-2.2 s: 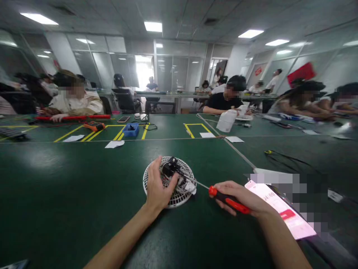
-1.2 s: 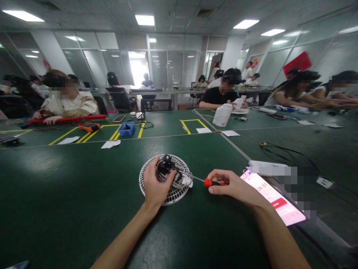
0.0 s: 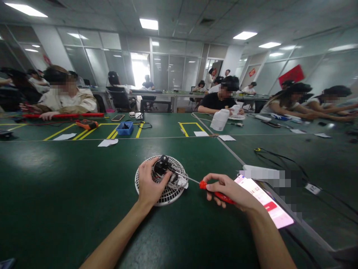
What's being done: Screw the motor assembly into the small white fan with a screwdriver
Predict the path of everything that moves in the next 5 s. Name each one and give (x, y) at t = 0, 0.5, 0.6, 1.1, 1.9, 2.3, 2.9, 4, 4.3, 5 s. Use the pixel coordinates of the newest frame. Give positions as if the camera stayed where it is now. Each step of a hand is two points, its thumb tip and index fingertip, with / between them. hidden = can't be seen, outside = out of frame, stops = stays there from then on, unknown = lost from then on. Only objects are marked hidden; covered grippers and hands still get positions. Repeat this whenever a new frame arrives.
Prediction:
left hand: (168, 171)/(158, 159) (168, 171)/(158, 159) (168, 171)/(158, 159) (168, 170)/(159, 160) (166, 168)/(156, 158) (167, 169)/(157, 158) (167, 169)/(158, 159) (170, 175)/(168, 168) (174, 178)/(170, 167) (169, 176)/(169, 168)
right hand: (203, 184)/(203, 185) (206, 180)/(207, 180) (207, 184)/(209, 180) (203, 177)/(204, 182) (206, 177)/(207, 178) (207, 171)/(203, 175) (209, 172)/(208, 174) (207, 176)/(207, 178) (207, 180)/(209, 178) (208, 181)/(208, 176)

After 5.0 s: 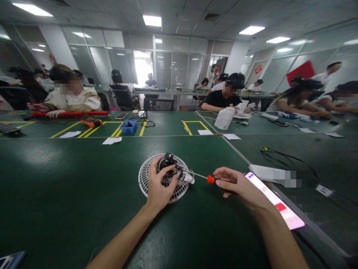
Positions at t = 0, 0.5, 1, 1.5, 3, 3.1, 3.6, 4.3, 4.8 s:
right hand: (213, 180)/(213, 175) (214, 177)/(213, 175) (214, 171)/(210, 177) (215, 181)/(216, 172) (216, 176)/(215, 174) (215, 178)/(214, 175) (215, 174)/(209, 173) (215, 176)/(207, 176) (217, 180)/(214, 171)

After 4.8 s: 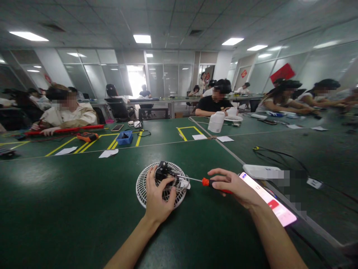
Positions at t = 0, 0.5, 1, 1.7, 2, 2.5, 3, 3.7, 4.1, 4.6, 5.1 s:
red and black screwdriver: (209, 183) (208, 184) (208, 184) (208, 183) (208, 183) (207, 182) (208, 181) (208, 181) (208, 183) (208, 185) (205, 176)
left hand: (172, 186)/(173, 179) (170, 186)/(172, 180) (171, 187)/(172, 179) (171, 187)/(173, 178) (171, 187)/(174, 179) (171, 186)/(174, 180) (171, 187)/(174, 181) (171, 187)/(174, 181) (172, 187)/(174, 181) (170, 185)/(173, 180) (167, 183)/(164, 172)
right hand: (210, 184)/(208, 175) (208, 179)/(204, 178) (208, 185)/(206, 177) (208, 179)/(207, 175) (208, 178)/(206, 178) (209, 175)/(207, 177) (211, 184)/(211, 176) (210, 185)/(212, 177) (209, 181)/(206, 176) (207, 183)/(206, 185) (206, 180)/(204, 176)

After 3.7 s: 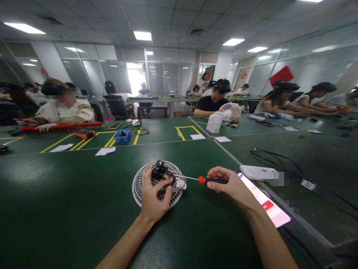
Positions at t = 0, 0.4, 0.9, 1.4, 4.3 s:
white round fan grille with black motor assembly: (158, 185) (158, 185) (157, 186) (160, 186) (101, 161)
red and black screwdriver: (205, 181) (204, 183) (204, 185) (203, 177) (193, 166)
left hand: (168, 186)/(171, 180) (168, 186)/(171, 180) (167, 184)/(170, 179) (163, 182)/(160, 171) unknown
right hand: (206, 184)/(209, 177) (205, 180)/(203, 176) (203, 183)/(203, 185) (203, 179)/(201, 175) (188, 195)/(184, 190)

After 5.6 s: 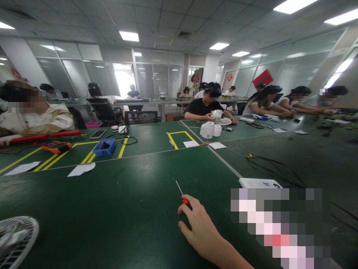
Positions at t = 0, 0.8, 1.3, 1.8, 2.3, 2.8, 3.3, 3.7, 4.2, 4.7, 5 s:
white round fan grille with black motor assembly: (10, 242) (10, 242) (10, 242) (10, 242) (10, 242) (72, 224) (112, 212) (136, 206) (143, 205) (143, 200) (143, 200)
right hand: (183, 223)/(178, 217) (182, 224)/(177, 217) (187, 213)/(183, 207) (187, 213)/(183, 208) (184, 217)/(178, 214) (166, 244)/(161, 217) (169, 237)/(161, 222) (169, 244)/(159, 245) (168, 244)/(159, 247) (167, 245)/(160, 247) (166, 248)/(159, 247)

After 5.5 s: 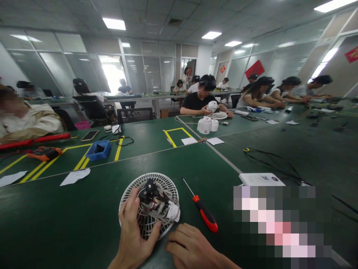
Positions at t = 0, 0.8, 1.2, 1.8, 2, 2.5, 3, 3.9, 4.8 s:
red and black screwdriver: (198, 203) (198, 203) (198, 203) (198, 203) (198, 203) (197, 204) (201, 198) (200, 231) (199, 233)
tiny metal screw: hidden hidden (172, 242) (170, 248) (171, 246) hidden hidden (153, 234) (151, 234)
left hand: (154, 218)/(138, 197) (159, 253)/(168, 240) (164, 250)/(170, 241) (164, 248)/(168, 248) (164, 249)/(170, 245) (157, 236)/(161, 234) (150, 231)/(153, 230) (146, 231)/(149, 231) (144, 233)/(148, 232)
right hand: (171, 251)/(166, 252) (175, 250)/(166, 257) (178, 245)/(182, 259) (179, 250)/(183, 257) (179, 248)/(184, 258) (196, 210)/(199, 208) (206, 202)/(203, 199) (208, 229)/(200, 228) (206, 229)/(202, 230)

